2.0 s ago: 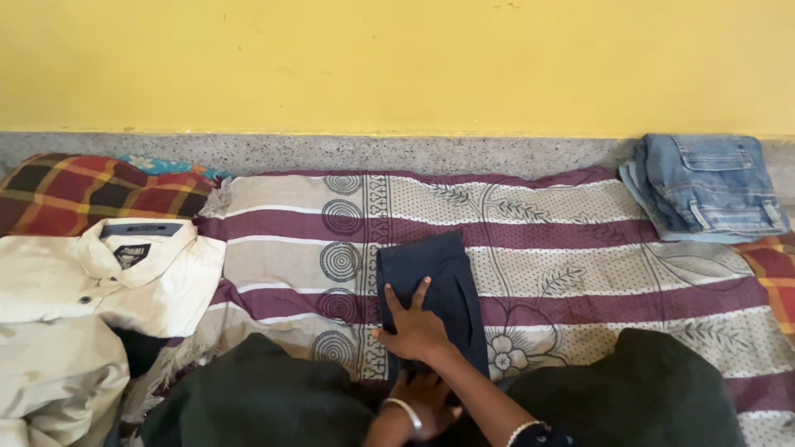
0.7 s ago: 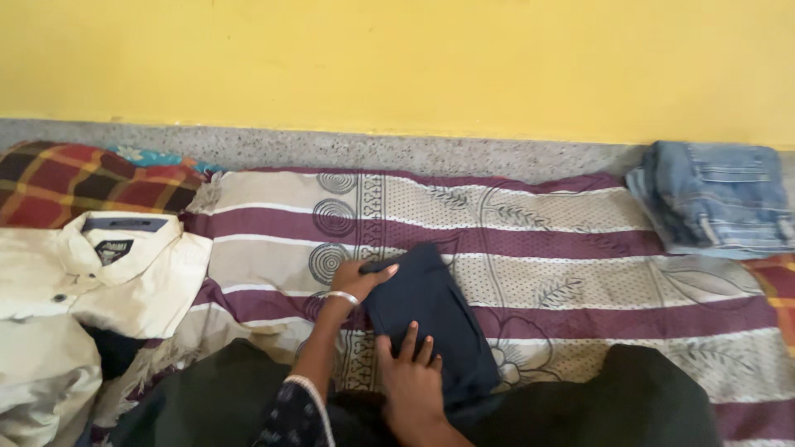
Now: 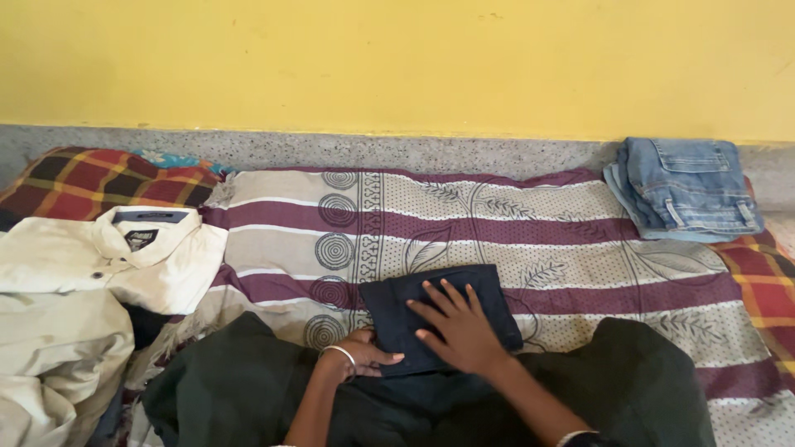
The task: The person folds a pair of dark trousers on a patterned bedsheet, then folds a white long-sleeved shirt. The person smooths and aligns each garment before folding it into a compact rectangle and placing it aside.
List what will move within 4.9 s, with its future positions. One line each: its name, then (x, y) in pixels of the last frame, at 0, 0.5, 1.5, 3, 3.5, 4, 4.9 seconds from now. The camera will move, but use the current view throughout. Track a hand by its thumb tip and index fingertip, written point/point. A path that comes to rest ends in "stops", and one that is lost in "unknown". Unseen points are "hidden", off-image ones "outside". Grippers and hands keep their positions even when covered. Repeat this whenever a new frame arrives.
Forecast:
dark navy trousers: (440, 318) (434, 317) (434, 317) (432, 325) (442, 294) (438, 273) (438, 273)
left hand: (402, 357)/(397, 339) (400, 285)/(381, 268) (388, 295)/(365, 277) (378, 309)/(359, 300) (396, 278)/(384, 274) (404, 261)/(393, 236) (407, 263)/(393, 241)
right hand: (418, 337)/(410, 301) (408, 343)/(406, 308) (441, 284)/(455, 257) (478, 296)/(484, 279) (491, 282)/(505, 251) (490, 281)/(486, 246) (479, 285)/(468, 245)

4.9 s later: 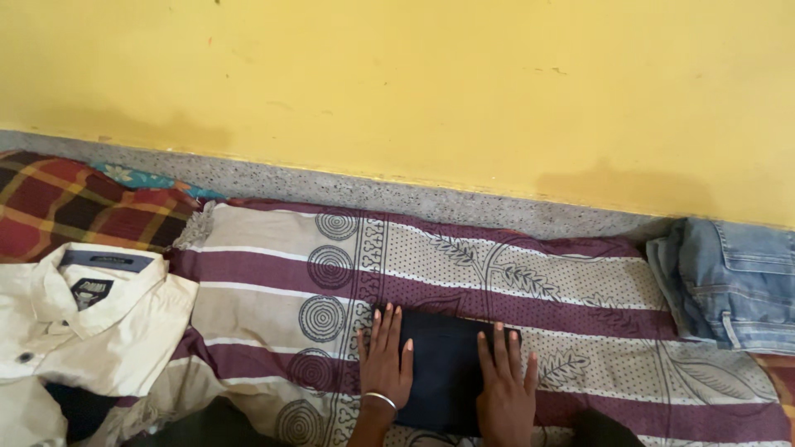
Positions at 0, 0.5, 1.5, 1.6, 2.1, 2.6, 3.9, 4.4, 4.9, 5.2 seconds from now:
dark navy trousers: (445, 370) (445, 370) (445, 370) (445, 370) (450, 374) (462, 371) (792, 269) (771, 268) (762, 269) (762, 269)
left hand: (409, 342)/(396, 309) (412, 345)/(397, 312) (405, 358)/(396, 325) (403, 362)/(391, 328) (392, 394)/(372, 357) (398, 383)/(398, 377) (739, 302)/(723, 286) (706, 304)/(681, 274) (574, 302)/(567, 246) (426, 317)/(408, 257)
right hand: (492, 383)/(485, 333) (425, 386)/(432, 348) (467, 382)/(492, 347) (471, 383)/(495, 347) (491, 402)/(523, 371) (521, 400)/(528, 369) outside outside (626, 276)/(631, 240) (477, 307)/(474, 258)

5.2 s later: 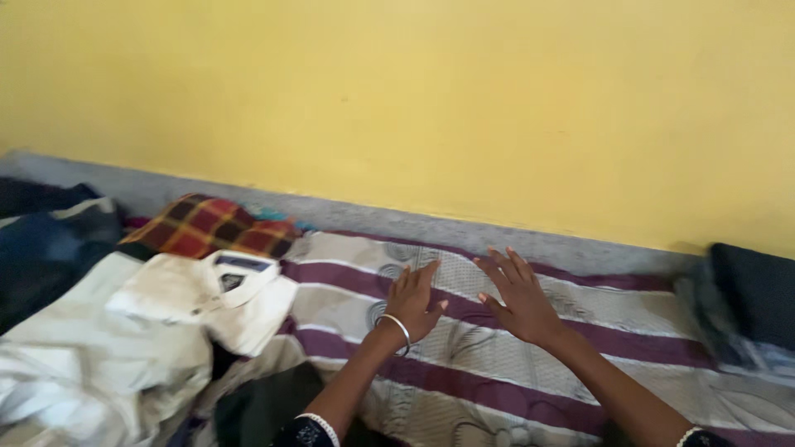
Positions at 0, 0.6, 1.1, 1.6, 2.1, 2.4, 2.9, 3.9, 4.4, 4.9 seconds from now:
white long-sleeved shirt: (209, 300) (209, 300) (209, 300) (220, 300) (218, 293) (223, 274) (317, 303) (472, 357) (472, 341) (466, 349)
left hand: (445, 305)/(434, 260) (288, 327)/(270, 289) (213, 279)/(206, 257) (204, 276)/(197, 260) (205, 278)/(196, 268) (212, 249)/(200, 233) (301, 261)/(289, 251) (413, 278)/(420, 263) (428, 267)/(424, 254) (398, 297)/(400, 284)
right hand: (480, 296)/(479, 260) (315, 326)/(305, 288) (292, 306)/(294, 284) (289, 290)/(295, 278) (287, 285)/(291, 282) (303, 278)/(306, 275) (424, 264)/(424, 263) (554, 278)/(553, 281) (540, 277)/(542, 279) (542, 299)/(550, 288)

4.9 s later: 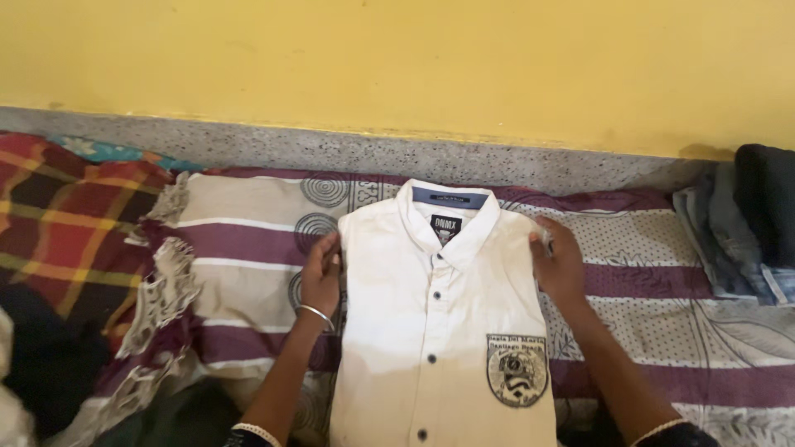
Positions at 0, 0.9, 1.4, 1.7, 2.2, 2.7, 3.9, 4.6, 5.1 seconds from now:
white long-sleeved shirt: (440, 325) (449, 359) (456, 364) (451, 371) (440, 384) (421, 378) (419, 383) (429, 410) (474, 406)
left hand: (337, 255)/(337, 236) (362, 367)/(366, 347) (375, 391)/(356, 370) (353, 370)/(352, 370) (319, 328)/(320, 326) (243, 302)/(245, 300) (316, 366)/(299, 344) (322, 325)/(325, 327) (210, 278)/(239, 282)
right hand: (532, 235)/(541, 219) (388, 409)/(376, 378) (450, 392)/(438, 381) (459, 395)/(439, 380) (496, 400)/(478, 383) (536, 393)/(517, 376) (326, 445)/(326, 392) outside (652, 417)/(648, 397)

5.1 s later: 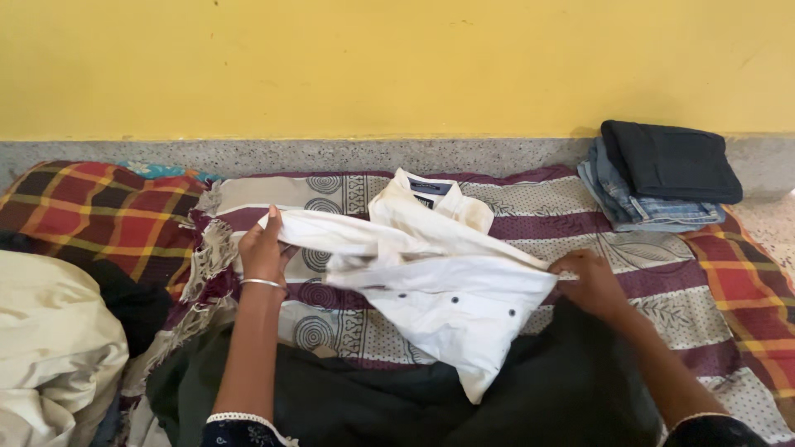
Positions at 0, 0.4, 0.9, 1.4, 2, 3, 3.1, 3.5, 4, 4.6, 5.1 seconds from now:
white long-sleeved shirt: (442, 276) (427, 277) (426, 277) (435, 277) (443, 269) (442, 272) (441, 272) (441, 273) (443, 274) (447, 275) (440, 276)
left hand: (275, 210)/(290, 217) (337, 274)/(317, 253) (321, 296)/(312, 285) (194, 256)/(203, 247) (252, 290)/(228, 276) (270, 315)/(246, 302) (275, 320)/(248, 300) (284, 314)/(266, 296) (299, 323)/(261, 287) (285, 330)/(256, 285) (248, 291)/(223, 269)
right hand: (556, 285)/(552, 272) (483, 285)/(465, 271) (438, 330)/(434, 323) (505, 288)/(504, 279) (512, 264)/(510, 247) (413, 364)/(391, 351) (411, 375)/(391, 365) (395, 310)/(393, 305) (395, 295)/(388, 256) (414, 278)/(428, 263) (420, 291)/(423, 279)

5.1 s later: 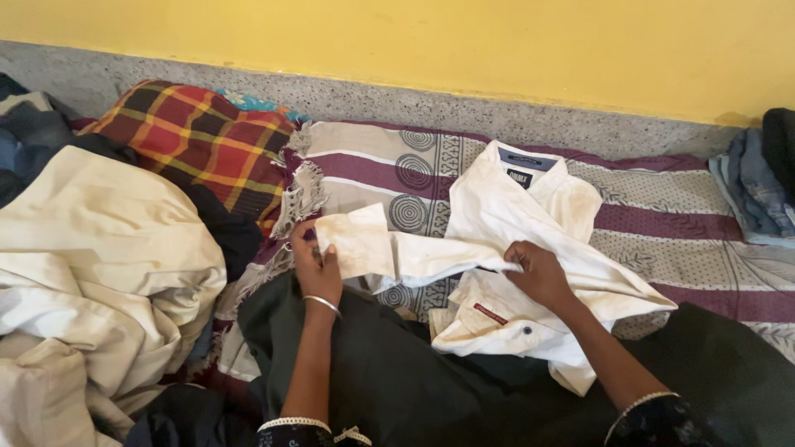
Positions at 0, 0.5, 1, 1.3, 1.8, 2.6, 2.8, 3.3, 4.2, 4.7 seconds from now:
white long-sleeved shirt: (530, 263) (529, 264) (528, 261) (519, 255) (518, 231) (418, 167) (403, 180) (403, 170) stops
left hand: (333, 248)/(313, 221) (317, 248)/(316, 232) (341, 269)/(346, 244) (344, 268)/(345, 237) (243, 227)/(238, 198) (96, 195)/(72, 161) (91, 204)/(92, 177) (264, 181)/(250, 159) (159, 190)/(146, 169) (158, 195)/(147, 173)
right hand: (505, 275)/(510, 263) (502, 321)/(492, 304) (476, 260)/(466, 248) (469, 246)/(448, 233) (519, 162)/(527, 154) (459, 115)/(465, 121) (436, 145)/(448, 136) (316, 192)/(322, 161) (283, 194)/(287, 164) (295, 193)/(309, 159)

